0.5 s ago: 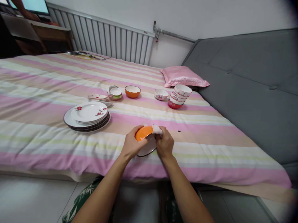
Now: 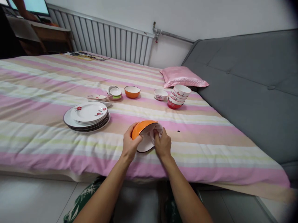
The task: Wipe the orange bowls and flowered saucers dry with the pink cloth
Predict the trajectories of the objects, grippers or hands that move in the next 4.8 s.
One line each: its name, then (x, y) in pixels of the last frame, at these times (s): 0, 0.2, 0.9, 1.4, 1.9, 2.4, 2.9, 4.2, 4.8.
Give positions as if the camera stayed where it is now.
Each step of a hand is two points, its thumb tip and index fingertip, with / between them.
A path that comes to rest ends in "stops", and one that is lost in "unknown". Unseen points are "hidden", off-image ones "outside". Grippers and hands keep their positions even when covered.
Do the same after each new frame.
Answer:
orange bowl with white interior: (145, 136) (145, 134) (140, 130) (139, 129) (140, 129) (150, 130) (148, 137) (140, 128) (137, 126)
pink cloth: (156, 131) (156, 131) (151, 134) (149, 134) (150, 134) (156, 137) (160, 131) (151, 133) (152, 133)
left hand: (142, 135)/(140, 124) (141, 134)/(138, 122) (134, 130)/(133, 120) (132, 130)/(130, 119) (134, 131)/(131, 120) (148, 135)/(142, 119) (147, 138)/(144, 128) (135, 129)/(134, 122) (131, 127)/(132, 124)
right hand: (156, 130)/(156, 130) (155, 131)/(155, 131) (151, 133)/(150, 138) (150, 135)/(150, 140) (150, 134)/(150, 141) (157, 130)/(153, 138) (158, 128)/(157, 131) (153, 131)/(152, 138) (154, 132)/(152, 139)

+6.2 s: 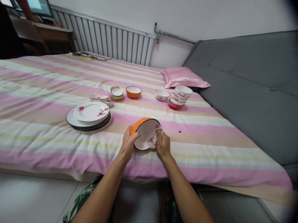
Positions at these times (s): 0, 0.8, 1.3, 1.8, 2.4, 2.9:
orange bowl with white interior: (145, 133) (140, 127) (134, 122) (136, 122) (141, 112) (161, 85)
pink cloth: (155, 138) (153, 134) (156, 133) (154, 109) (150, 114) hidden
left hand: (140, 133)/(140, 126) (134, 129)/(135, 124) (130, 128)/(133, 125) (130, 126)/(131, 124) (135, 115)/(136, 115) (154, 85)/(153, 90)
right hand: (159, 130)/(154, 137) (159, 130)/(155, 137) (165, 122)/(161, 131) (160, 98)/(158, 104) (155, 105)/(152, 109) unknown

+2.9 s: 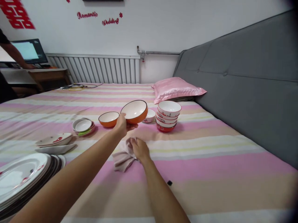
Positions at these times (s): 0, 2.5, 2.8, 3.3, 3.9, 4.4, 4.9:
orange bowl with white interior: (135, 112) (146, 113) stops
orange bowl with white interior: (109, 120) (113, 120) (121, 139) (114, 141) (118, 144) (118, 143) (113, 148)
pink cloth: hidden hidden (144, 141) (147, 140) (124, 137) (151, 143) (110, 133)
left hand: (126, 114)/(129, 118) (120, 127)/(117, 126) (120, 144)/(121, 138) (113, 146)/(116, 140) (121, 151)/(122, 147) (120, 150)/(121, 145) (120, 153)/(118, 148)

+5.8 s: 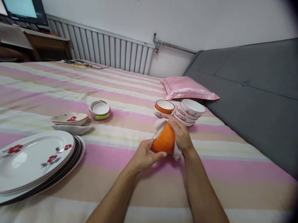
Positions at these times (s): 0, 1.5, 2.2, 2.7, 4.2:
orange bowl with white interior: (163, 139) (163, 142) (157, 130) (149, 131) (149, 130)
pink cloth: (169, 133) (170, 135) (170, 133) (160, 122) (148, 133)
left hand: (170, 155)/(167, 151) (168, 155)/(165, 150) (142, 128)/(147, 120) (136, 126)/(149, 119) (130, 129)/(142, 123)
right hand: (169, 119)/(162, 116) (166, 123)/(157, 122) (177, 119)/(169, 107) (163, 131)/(166, 114) (136, 139)/(131, 131)

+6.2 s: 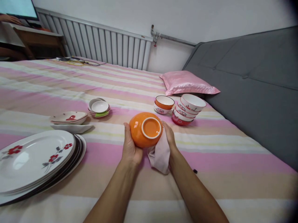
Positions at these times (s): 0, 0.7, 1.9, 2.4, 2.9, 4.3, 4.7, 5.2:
orange bowl with white interior: (146, 129) (143, 131) (141, 130) (145, 134) (142, 132) (141, 130) (139, 129) (141, 130)
pink cloth: (160, 152) (157, 142) (155, 146) (155, 141) (151, 142) (155, 143) (154, 147) (153, 147)
left hand: (127, 122)/(137, 119) (127, 123)/(134, 120) (127, 122)/(134, 121) (136, 124)/(144, 124) (131, 123)/(140, 122) (130, 123)/(136, 120) (127, 122)/(133, 119) (130, 122)/(139, 121)
right hand: (160, 120)/(154, 122) (163, 119)/(157, 115) (154, 126)/(156, 127) (164, 117)/(165, 118) (148, 127)/(149, 116) (156, 122)/(155, 119) (152, 129)/(149, 128) (150, 129)/(147, 129)

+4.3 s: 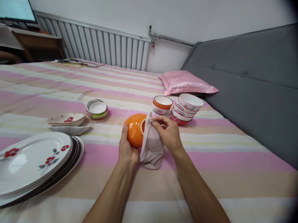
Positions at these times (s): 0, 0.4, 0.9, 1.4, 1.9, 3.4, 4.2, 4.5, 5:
orange bowl with white interior: (138, 131) (136, 129) (138, 130) (138, 130) (134, 129) (138, 125) (143, 128) (137, 128) (132, 129)
pink cloth: (152, 144) (151, 147) (150, 147) (151, 146) (150, 148) (149, 150) (153, 149) (148, 150) (145, 151)
left hand: (127, 124)/(133, 121) (124, 123)/(130, 119) (127, 123)/(136, 122) (129, 123)/(133, 122) (122, 123)/(128, 120) (142, 129)/(136, 143) (147, 132)/(140, 144) (135, 126)/(136, 132) (120, 123)/(131, 120)
right hand: (153, 122)/(152, 120) (149, 130)/(146, 128) (147, 130)/(144, 130) (155, 123)/(152, 121) (152, 129)/(148, 126) (153, 121)/(154, 125) (160, 118)/(160, 122) (150, 125)/(150, 127) (139, 132)/(139, 132)

